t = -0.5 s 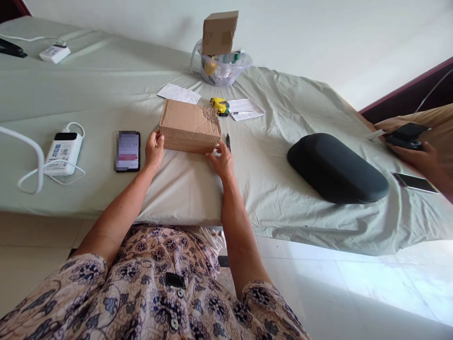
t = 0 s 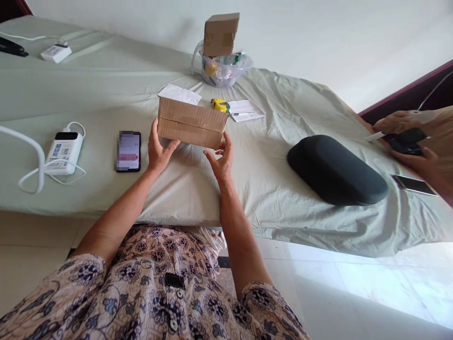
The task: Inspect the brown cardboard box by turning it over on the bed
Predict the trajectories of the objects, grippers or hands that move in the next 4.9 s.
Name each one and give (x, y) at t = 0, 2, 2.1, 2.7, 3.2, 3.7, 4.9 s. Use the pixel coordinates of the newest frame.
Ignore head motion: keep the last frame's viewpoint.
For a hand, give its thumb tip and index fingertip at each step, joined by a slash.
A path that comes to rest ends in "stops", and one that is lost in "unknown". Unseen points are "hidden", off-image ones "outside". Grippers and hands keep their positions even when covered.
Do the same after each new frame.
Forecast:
brown cardboard box: (192, 123) (186, 123) (185, 122) (185, 122) (188, 127) (190, 128) (198, 132)
right hand: (203, 150)/(222, 132) (196, 152)/(197, 148) (205, 148)/(206, 146) (212, 147)/(210, 143) (207, 153)/(209, 140) (204, 157)/(206, 142) (229, 142)/(220, 140)

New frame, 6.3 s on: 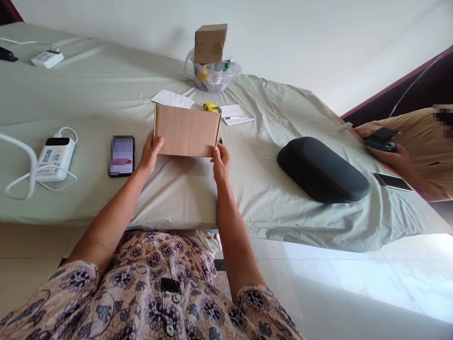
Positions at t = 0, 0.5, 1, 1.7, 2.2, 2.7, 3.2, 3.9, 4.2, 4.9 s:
left hand: (162, 137)/(163, 131) (176, 149)/(160, 128) (183, 157)/(163, 130) (168, 155)/(161, 138) (167, 148)/(159, 129) (169, 143)/(163, 131) (176, 149)/(161, 132) (176, 149)/(157, 129) (173, 150)/(158, 131) (167, 142)/(159, 136)
right hand: (215, 146)/(211, 145) (192, 154)/(218, 136) (187, 156)/(217, 137) (219, 146)/(213, 152) (216, 147)/(211, 146) (209, 148)/(207, 144) (197, 152)/(222, 139) (200, 151)/(213, 142) (205, 149)/(210, 147) (217, 148)/(215, 142)

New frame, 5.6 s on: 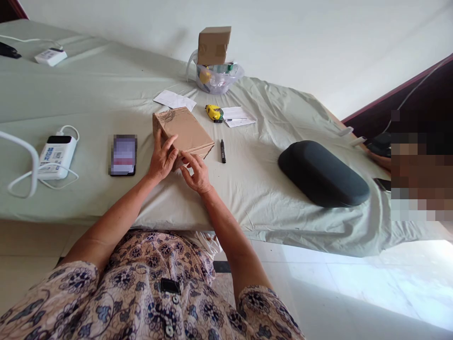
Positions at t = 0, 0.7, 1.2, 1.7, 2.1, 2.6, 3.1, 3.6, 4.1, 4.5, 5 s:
brown cardboard box: (183, 135) (186, 136) (184, 135) (182, 134) (190, 130) (191, 130) (194, 134) (194, 139) (192, 140) (183, 118) (189, 118)
left hand: (176, 151)/(176, 136) (177, 151)/(178, 139) (170, 145)/(175, 137) (162, 141)/(169, 135) (164, 142)/(169, 137) (179, 152)/(163, 129) (188, 159)/(170, 128) (180, 160)/(167, 126) (173, 150)/(158, 121) (156, 135)/(144, 121) (167, 141)/(153, 131)
right hand: (182, 167)/(179, 153) (212, 149)/(209, 148) (200, 154)/(203, 153) (197, 160)/(200, 158) (210, 151)/(212, 147) (191, 161)/(195, 142) (186, 163)/(186, 145) (213, 150)/(226, 136) (217, 149)/(222, 139) (210, 151)/(218, 139) (183, 163)/(197, 140)

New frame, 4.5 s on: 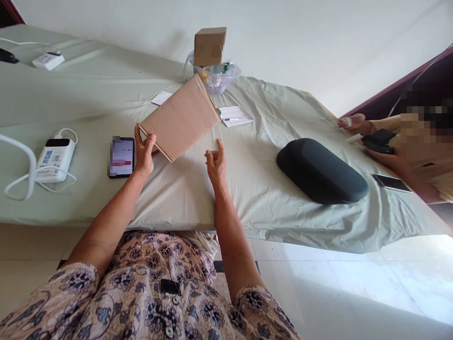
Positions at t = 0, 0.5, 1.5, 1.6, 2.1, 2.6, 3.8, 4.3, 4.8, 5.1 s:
brown cardboard box: (180, 119) (186, 119) (190, 137) (192, 139) (187, 137) (187, 136) (191, 135) (187, 133) (189, 134) (192, 135)
left hand: (154, 136)/(142, 123) (165, 141)/(151, 132) unknown
right hand: (208, 150)/(216, 139) (182, 163)/(195, 141) (222, 147)/(217, 150) (223, 146)/(218, 152) (207, 152)/(208, 152) (204, 162)/(205, 163) (192, 155)/(210, 153) (207, 151)/(208, 153) (191, 156)/(208, 155) (197, 154)/(212, 152)

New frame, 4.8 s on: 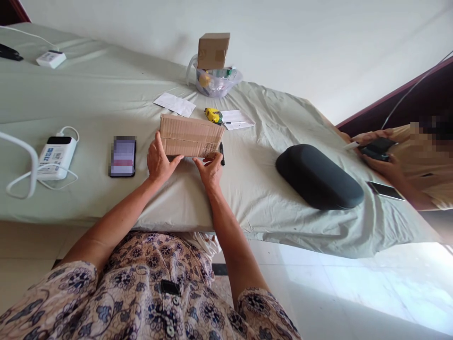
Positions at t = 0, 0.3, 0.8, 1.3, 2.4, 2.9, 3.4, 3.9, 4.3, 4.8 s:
brown cardboard box: (190, 136) (194, 137) (196, 136) (196, 136) (200, 136) (199, 138) (191, 134) (189, 136) (185, 145) (187, 144)
left hand: (184, 156)/(157, 132) (184, 155)/(163, 134) (184, 155)/(165, 134) (182, 156)/(163, 135) (183, 157)/(174, 140) (181, 160)/(172, 143) (174, 158)/(160, 141) (173, 151)/(157, 138) (161, 146)/(150, 134) (171, 150)/(167, 142)
right hand: (192, 158)/(208, 157) (198, 156)/(212, 154) (204, 154)/(214, 152) (204, 157)/(215, 152) (214, 155)/(218, 156) (207, 159)/(216, 156) (204, 162)/(210, 150) (205, 159)/(208, 156) (206, 154)/(221, 144) (194, 150)/(200, 150)

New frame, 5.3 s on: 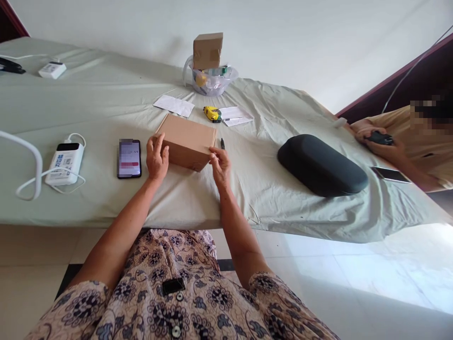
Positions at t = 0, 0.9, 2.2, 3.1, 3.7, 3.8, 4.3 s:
brown cardboard box: (185, 143) (186, 138) (190, 138) stops
left hand: (168, 146)/(163, 135) (187, 161)/(181, 144) (175, 151)/(177, 142) (174, 160)/(172, 158) stops
right hand: (211, 154)/(208, 150) (201, 153)/(201, 146) (212, 151)/(207, 145) (213, 149)/(208, 142) stops

